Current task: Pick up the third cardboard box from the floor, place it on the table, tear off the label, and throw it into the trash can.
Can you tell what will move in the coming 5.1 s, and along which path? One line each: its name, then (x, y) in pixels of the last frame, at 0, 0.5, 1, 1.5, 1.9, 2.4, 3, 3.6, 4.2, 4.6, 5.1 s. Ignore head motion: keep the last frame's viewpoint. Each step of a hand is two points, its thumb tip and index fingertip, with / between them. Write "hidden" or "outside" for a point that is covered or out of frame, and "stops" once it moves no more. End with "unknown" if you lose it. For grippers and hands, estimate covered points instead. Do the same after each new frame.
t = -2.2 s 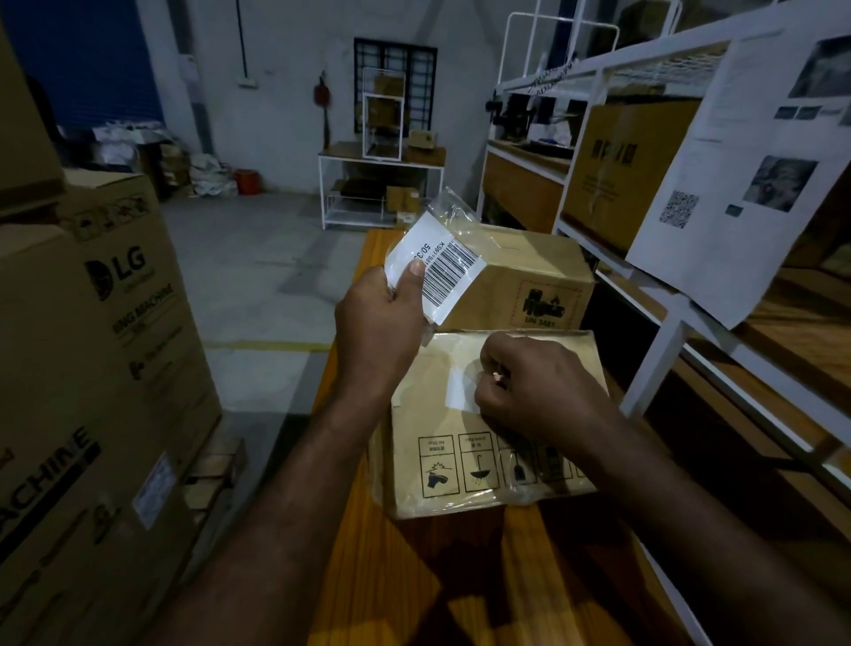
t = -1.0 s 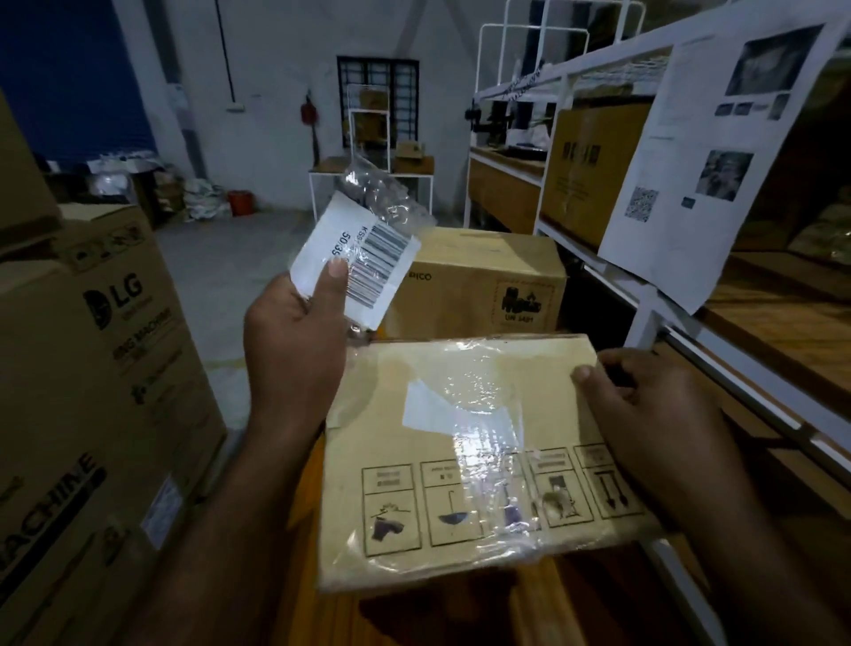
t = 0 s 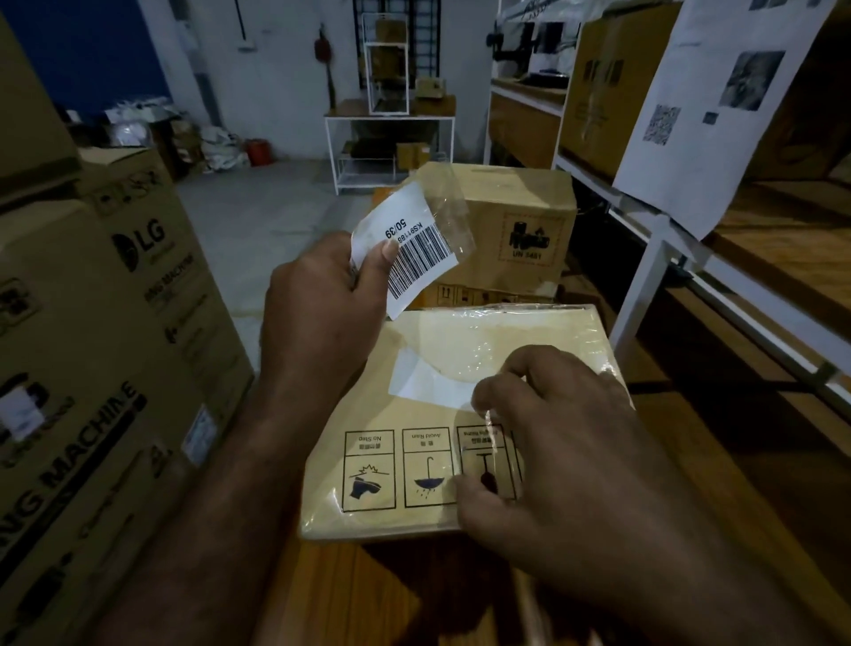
taped cardboard box with handling symbols: (465, 426) (472, 438) (490, 435) (485, 430) (488, 430) (489, 438) (492, 447) (485, 440) (488, 447) (490, 458) (493, 467)
white barcode label with clear tape: (404, 248) (405, 255) (404, 254) (404, 253) (403, 252) (385, 241) (375, 237) (376, 235) (378, 240) (379, 245) (379, 251)
left hand: (385, 231)/(375, 256) (384, 237)/(377, 262) (383, 238)/(371, 268) (383, 239)/(373, 270) (380, 236)/(372, 268) (357, 237)/(369, 255) (335, 241)/(355, 258) (341, 236)/(359, 255) (341, 242)/(359, 252) (342, 249)/(358, 260) (340, 253)/(359, 265)
right hand: (437, 472)/(456, 384) (430, 496)/(463, 410) (471, 473)/(468, 434) (424, 430)/(446, 395) (436, 407)/(456, 418) (427, 391)/(441, 382) (412, 372)/(411, 373) (406, 377)/(407, 382) (413, 376)/(410, 367) (420, 390)/(421, 391) (416, 395)/(409, 385)

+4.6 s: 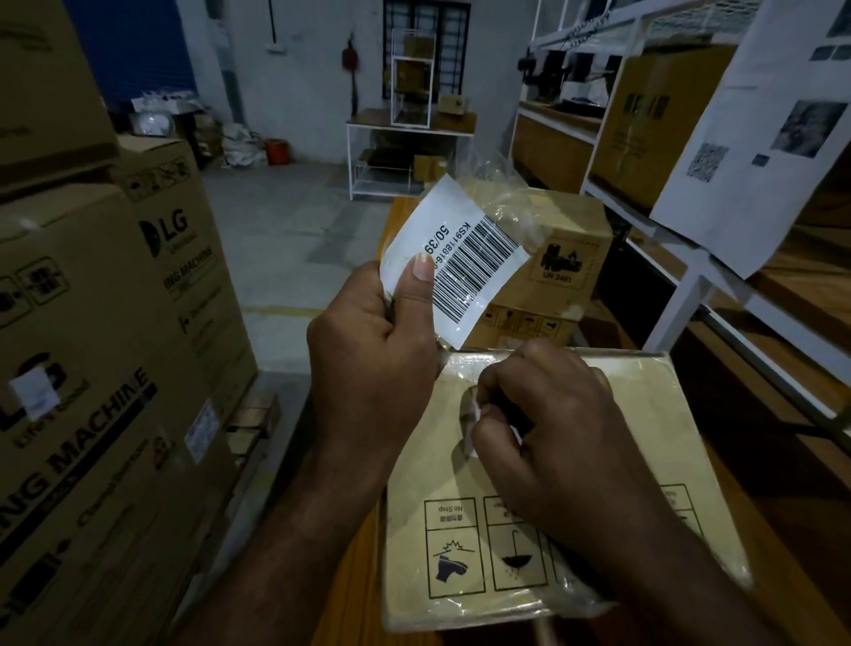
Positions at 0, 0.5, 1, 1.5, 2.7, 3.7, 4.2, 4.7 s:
taped cardboard box with handling symbols: (558, 482) (563, 493) (562, 489) (557, 481) (562, 486) (566, 461) (549, 448) (549, 454)
left hand: (420, 260)/(429, 272) (420, 264)/(430, 276) (421, 262)/(431, 273) (419, 261)/(428, 274) (421, 266)/(425, 279) (429, 258)/(432, 281) (424, 243)/(425, 275) (427, 246)/(428, 279)
right hand: (485, 407)/(482, 408) (483, 412)/(473, 401) (479, 413)/(471, 409) (473, 422)/(475, 430) (492, 410)/(483, 409) (469, 404)/(476, 403) (489, 370)/(476, 363) (450, 398)/(440, 381)

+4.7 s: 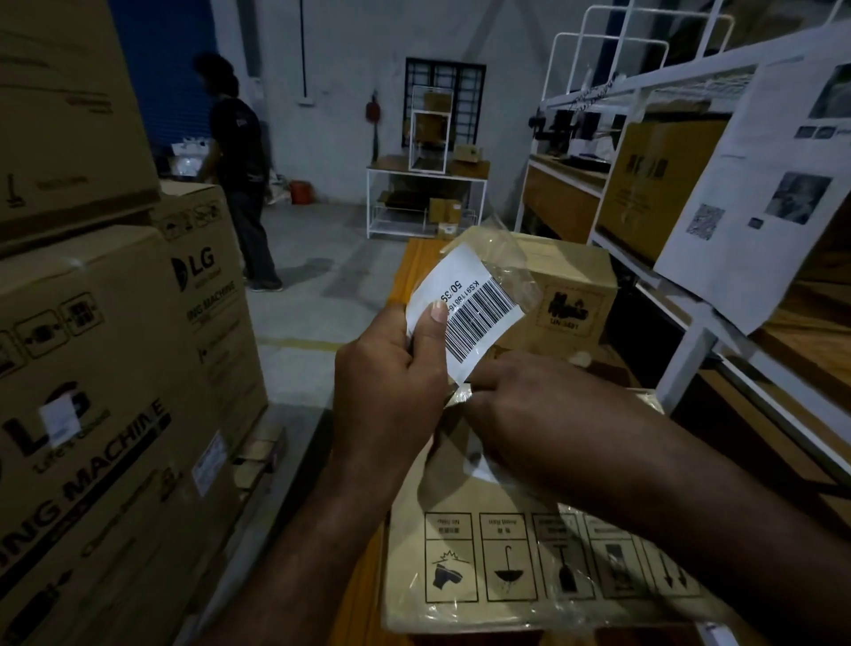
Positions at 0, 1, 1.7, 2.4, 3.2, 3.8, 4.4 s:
taped cardboard box with handling symbols: (548, 506) (544, 515) (531, 511) (549, 519) (555, 503) (543, 484) (547, 489)
white barcode label with clear tape: (463, 310) (462, 315) (462, 314) (469, 318) (477, 310) (474, 307) (485, 310)
left hand: (436, 303)/(436, 331) (437, 303)/(431, 328) (438, 300)/(427, 329) (447, 308)/(436, 338) (456, 301)/(440, 329) (455, 295)/(437, 323) (467, 300)/(449, 329)
right hand: (454, 446)/(445, 429) (475, 454)/(472, 446) (577, 530)/(576, 532) (508, 467)/(486, 442) (518, 463)/(514, 468) (507, 441)/(491, 437) (541, 419)/(521, 420)

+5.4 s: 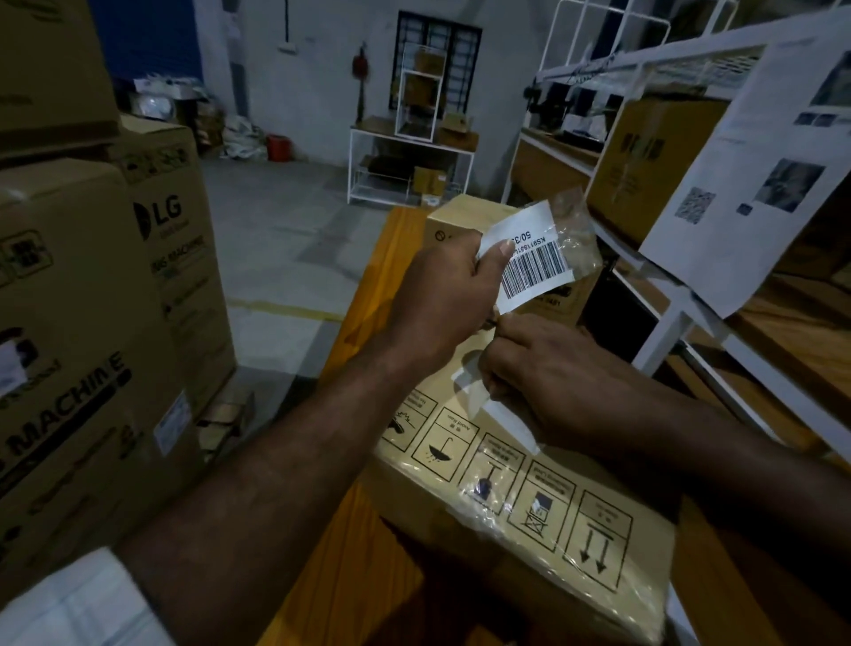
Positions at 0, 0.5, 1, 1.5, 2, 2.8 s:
taped cardboard box with handling symbols: (521, 480) (529, 469) (537, 476) (536, 472) (548, 473) (553, 463)
white barcode label with clear tape: (527, 256) (537, 261) (543, 266) (549, 262) (560, 271) (593, 293)
left hand: (505, 238)/(497, 264) (517, 241)/(505, 267) (526, 244)/(507, 271) (530, 246)/(512, 276) (546, 256)/(518, 278) (584, 269)/(558, 286)
right hand: (482, 390)/(487, 389) (496, 400)/(468, 370) (510, 403)/(516, 409) (482, 427)/(461, 393) (530, 421)/(541, 435) (538, 413)/(539, 418)

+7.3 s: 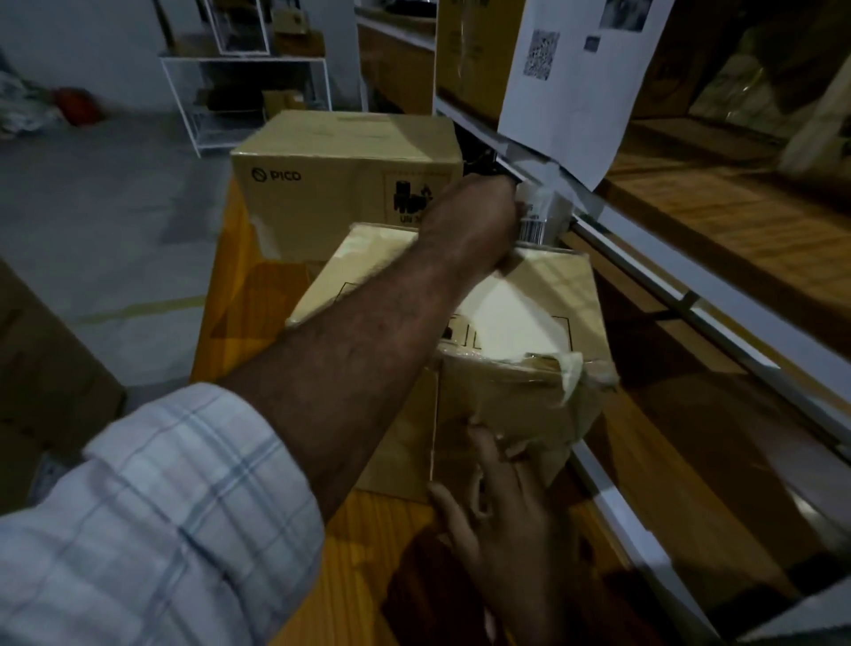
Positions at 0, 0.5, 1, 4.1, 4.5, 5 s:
taped cardboard box with handling symbols: (459, 357) (458, 359) (455, 351) hidden (378, 445) (361, 466)
white barcode label with clear tape: (535, 216) (533, 217) (535, 194) hidden (320, 213) (304, 225)
small torn scrap of packing tape: hidden hidden (471, 475) hidden hidden (468, 621)
left hand: (517, 201)/(512, 207) (517, 200)/(491, 206) (526, 161)/(511, 175) unknown

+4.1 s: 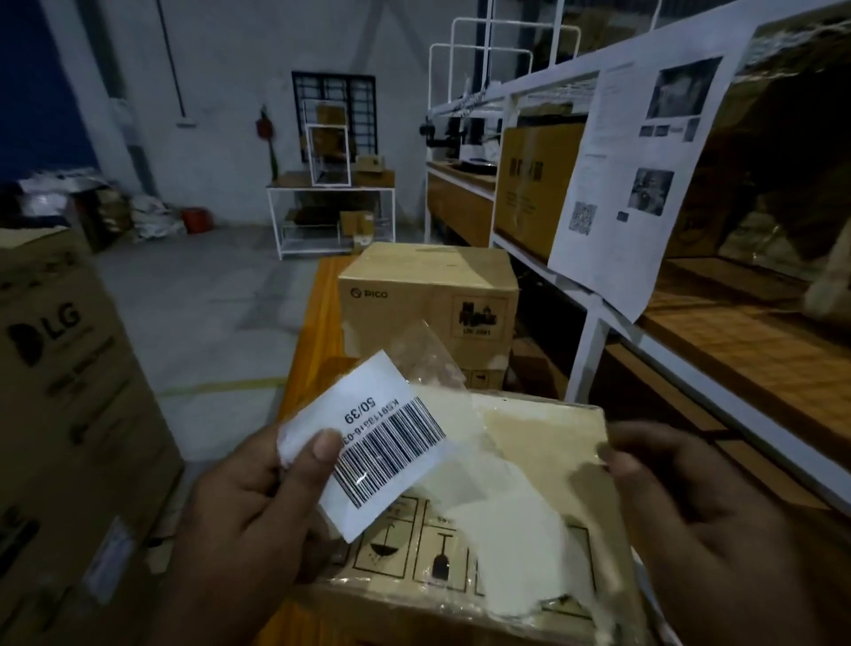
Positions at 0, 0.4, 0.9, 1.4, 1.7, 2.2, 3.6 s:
taped cardboard box with handling symbols: hidden (461, 523) (447, 539) (454, 538) (465, 544) (458, 567) (468, 191)
white barcode label with clear tape: hidden (426, 338) (413, 345) (423, 346) (432, 339) (384, 336) (391, 168)

